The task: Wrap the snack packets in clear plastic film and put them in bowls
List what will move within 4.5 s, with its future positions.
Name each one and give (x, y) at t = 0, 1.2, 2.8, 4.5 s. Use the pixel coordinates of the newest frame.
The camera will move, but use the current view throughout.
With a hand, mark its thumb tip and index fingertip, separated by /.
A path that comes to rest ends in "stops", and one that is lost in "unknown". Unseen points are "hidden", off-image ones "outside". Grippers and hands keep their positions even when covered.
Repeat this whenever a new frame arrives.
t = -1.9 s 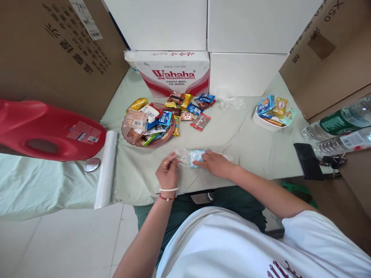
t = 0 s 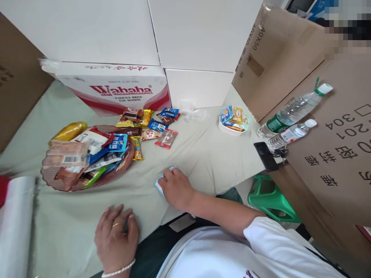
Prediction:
light blue snack packet: (165, 181) (238, 122) (239, 120) hidden
clear plastic film sheet: (165, 181) (237, 123) (237, 122) hidden
white bowl of wrapped snacks: (234, 121) (234, 121) (237, 117) (234, 92)
left hand: (132, 218)/(132, 214) (156, 202)/(159, 197) (226, 118)/(231, 106) unknown
right hand: (160, 188)/(160, 185) (243, 125)/(245, 120) (233, 131)/(230, 122) (220, 111)/(217, 107)

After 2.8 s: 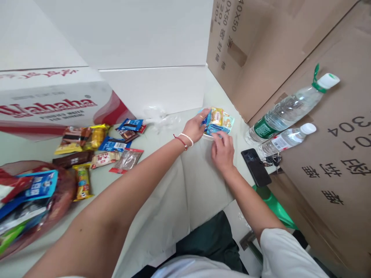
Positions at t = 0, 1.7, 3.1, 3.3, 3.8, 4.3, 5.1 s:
white bowl of wrapped snacks: (217, 124) (215, 88) stops
clear plastic film sheet: (165, 124) (165, 124) (136, 238) (137, 246) (155, 221) (150, 211) (136, 223)
right hand: (214, 142)/(209, 130) (199, 115)/(195, 110) (143, 220)/(158, 209) (143, 221)/(156, 213) (166, 195)/(176, 191) (145, 199)/(157, 187) (140, 212)/(130, 194)

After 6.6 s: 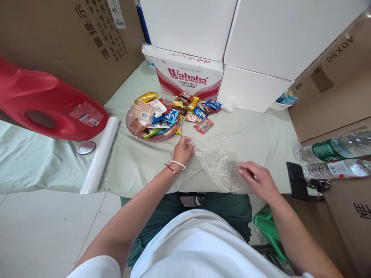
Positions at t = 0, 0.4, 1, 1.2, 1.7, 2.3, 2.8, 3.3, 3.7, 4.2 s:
clear plastic film sheet: (219, 161) (215, 157) (214, 156) (217, 156) (211, 162) (207, 167) stops
pair of red and cream snack packets: (201, 124) (201, 124) (201, 124) (201, 124) (201, 124) (201, 124) (196, 126) (202, 132) (217, 121) (197, 156)
left hand: (193, 145)/(190, 141) (190, 143)/(184, 137) (190, 142)/(184, 136) (191, 141)/(184, 135) (192, 152)/(192, 146) (187, 164)/(184, 148) unknown
right hand: (238, 174)/(232, 169) (212, 157)/(210, 156) (211, 153)/(213, 155) (196, 172)/(193, 173) (175, 204)/(172, 197) (238, 176)/(233, 174) (189, 126)/(190, 118) (206, 130)/(197, 126) (219, 129)/(218, 122) (200, 165)/(197, 151)

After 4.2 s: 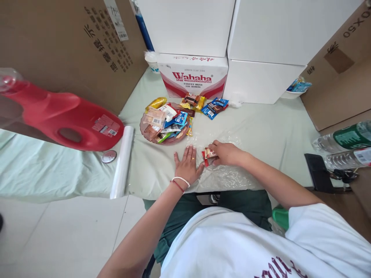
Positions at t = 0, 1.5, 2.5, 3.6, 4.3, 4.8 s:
clear plastic film sheet: (221, 166) (216, 164) (211, 151) (223, 157) (209, 146) (257, 105)
pair of red and cream snack packets: (209, 155) (213, 157) (213, 157) (216, 156) (209, 146) (257, 105)
right hand: (214, 164)/(209, 150) (238, 191)/(232, 175) (209, 141)/(206, 139) (232, 154)/(229, 154) (210, 148)/(211, 145) (265, 102)/(264, 103)

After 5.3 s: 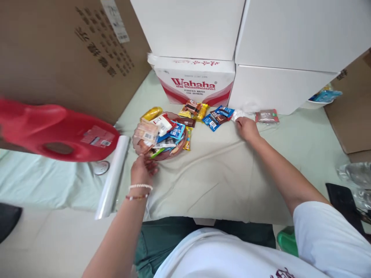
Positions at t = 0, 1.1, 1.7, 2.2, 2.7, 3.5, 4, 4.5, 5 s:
pink translucent bowl: (159, 141) (195, 93) (170, 137) (148, 175) stops
heap of assorted snack packets: (158, 134) (206, 122) (197, 120) stops
clear plastic film sheet: (238, 116) (237, 135) (253, 152) (232, 172) (229, 182) (226, 186) (236, 176) (227, 179) (231, 170)
left hand: (145, 155)/(150, 158) (216, 113)/(202, 95) unknown
right hand: (238, 124)/(236, 123) (240, 141)/(238, 139) (256, 156)/(256, 154) (240, 184)/(242, 177) (240, 190)/(240, 188) (231, 186)/(231, 183) (239, 174)/(241, 183) (247, 174)/(246, 184) (260, 166)/(257, 168)

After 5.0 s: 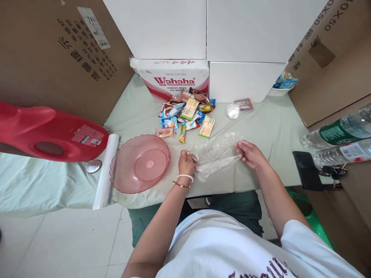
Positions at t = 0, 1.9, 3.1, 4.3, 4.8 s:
clear plastic film sheet: (217, 154) (214, 169) stops
crumpled wad of plastic film: (233, 111) (225, 105) (227, 108) stops
green and yellow cracker packets: (206, 127) (206, 127) (187, 108) (205, 168) (206, 164)
left hand: (190, 151)/(190, 154) (202, 177)/(196, 160) (203, 176)/(198, 160) (194, 174)/(194, 160) (194, 172)/(193, 158)
right hand: (236, 141)/(236, 146) (229, 107)/(231, 103) (188, 105)/(191, 104) (212, 175)/(204, 159) (212, 171)/(207, 160)

